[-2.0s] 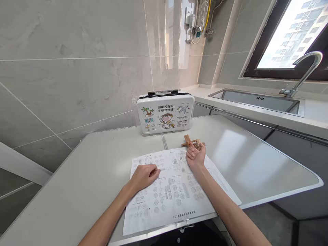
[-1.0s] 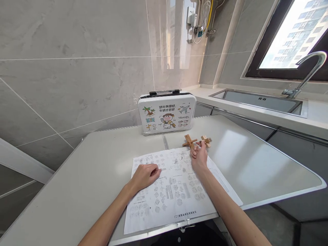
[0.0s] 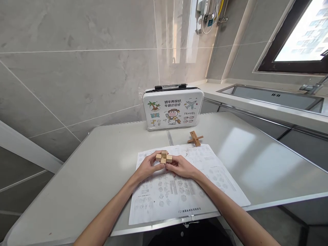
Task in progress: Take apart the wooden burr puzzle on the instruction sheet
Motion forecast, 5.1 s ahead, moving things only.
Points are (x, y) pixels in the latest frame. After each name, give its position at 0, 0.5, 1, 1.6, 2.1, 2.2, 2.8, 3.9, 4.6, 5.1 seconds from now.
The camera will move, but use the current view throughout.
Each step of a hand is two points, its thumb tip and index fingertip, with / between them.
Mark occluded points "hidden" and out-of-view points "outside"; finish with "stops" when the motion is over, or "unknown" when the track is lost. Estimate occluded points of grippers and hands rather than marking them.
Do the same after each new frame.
light wooden burr puzzle: (164, 158) (165, 161) (163, 156) (163, 155) (163, 153) (164, 154) (163, 154) (161, 158) (160, 161) (151, 156)
left hand: (166, 165)/(168, 155) (167, 170)/(169, 158) (168, 165)/(164, 152) (168, 164)/(164, 154) (165, 165)/(162, 154) (165, 165)/(162, 153) (161, 156)/(160, 155) (156, 161)/(152, 164) (167, 167)/(165, 154) (159, 160)/(157, 150)
right hand: (165, 166)/(165, 169) (165, 168)/(168, 171) (167, 162)/(166, 159) (168, 157)/(166, 155) (169, 155)/(168, 152) (170, 155)/(168, 151) (168, 157)/(166, 154) (173, 158)/(176, 159) (167, 160)/(166, 160) (169, 159)/(167, 161)

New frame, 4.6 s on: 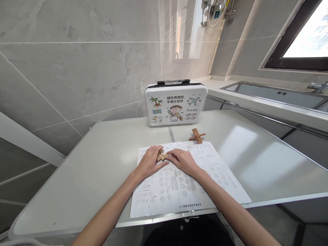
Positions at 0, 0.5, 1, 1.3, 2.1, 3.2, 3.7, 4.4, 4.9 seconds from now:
light wooden burr puzzle: (161, 156) (153, 152) (148, 150) (143, 148) stops
brown notched wooden puzzle slat: (197, 136) (197, 136) (197, 136) (197, 136) (183, 134) (166, 157) (167, 161) (163, 154) (163, 153)
brown wooden puzzle slat with side notch: (197, 136) (197, 136) (197, 136) (197, 136) (183, 134) (164, 159) (163, 161) (161, 155) (161, 152)
brown slotted wooden puzzle slat: (197, 137) (197, 137) (197, 137) (197, 137) (183, 134) (166, 161) (167, 163) (165, 152) (165, 151)
left hand: (168, 163)/(166, 150) (160, 156)/(158, 147) (154, 153)/(152, 141) (161, 156)/(163, 149) (163, 155)/(163, 152) (170, 174)/(170, 148) (169, 178)/(172, 149) (167, 161)/(163, 144) (168, 162)/(163, 140)
right hand: (168, 157)/(167, 156) (170, 155)/(168, 157) (171, 155)/(169, 158) (176, 143)/(175, 148) (183, 139)/(183, 144) (171, 158)/(179, 163) (172, 161)/(179, 165) (169, 155)/(171, 162) (169, 157)/(168, 159)

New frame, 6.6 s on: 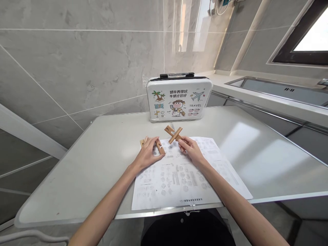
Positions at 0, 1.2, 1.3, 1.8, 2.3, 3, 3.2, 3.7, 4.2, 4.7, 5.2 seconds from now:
brown notched wooden puzzle slat: (160, 147) hidden hidden (154, 140) stops
brown wooden puzzle slat with side notch: (173, 133) (166, 139) (164, 143) (163, 147) (166, 145) (167, 144) (163, 143) (169, 158) (168, 156) stops
brown slotted wooden puzzle slat: (176, 135) (170, 141) (168, 144) (170, 152) (175, 149) (177, 147) (179, 148) (173, 151) (173, 153) stops
left hand: (164, 154)/(161, 138) (160, 144)/(161, 137) (161, 142)/(163, 142) (163, 145)/(165, 150) (163, 144)/(164, 149) (163, 144)/(164, 147) (157, 139)/(158, 145) (167, 150)/(162, 158) (167, 149)/(163, 160) (165, 151)/(164, 155) (163, 147)/(162, 151)
right hand: (178, 140)/(178, 143) (174, 145)/(173, 147) (173, 147)/(171, 150) (173, 156)/(167, 147) (175, 149)/(173, 143) (177, 146)/(177, 144) (177, 145)/(175, 144) (172, 150)/(171, 144) (172, 151)/(170, 148) (173, 153)/(172, 148) (168, 164)/(168, 154)

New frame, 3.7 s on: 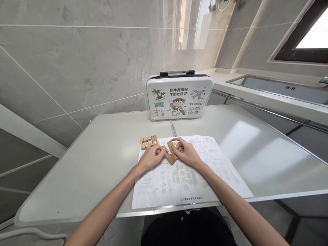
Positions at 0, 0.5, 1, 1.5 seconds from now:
left hand: (167, 148)/(162, 157) (167, 148)/(163, 159) (165, 150)/(164, 153) (163, 146)/(161, 149)
right hand: (172, 148)/(171, 142) (172, 150)/(170, 147) (173, 151)/(171, 147) (168, 162)/(168, 153)

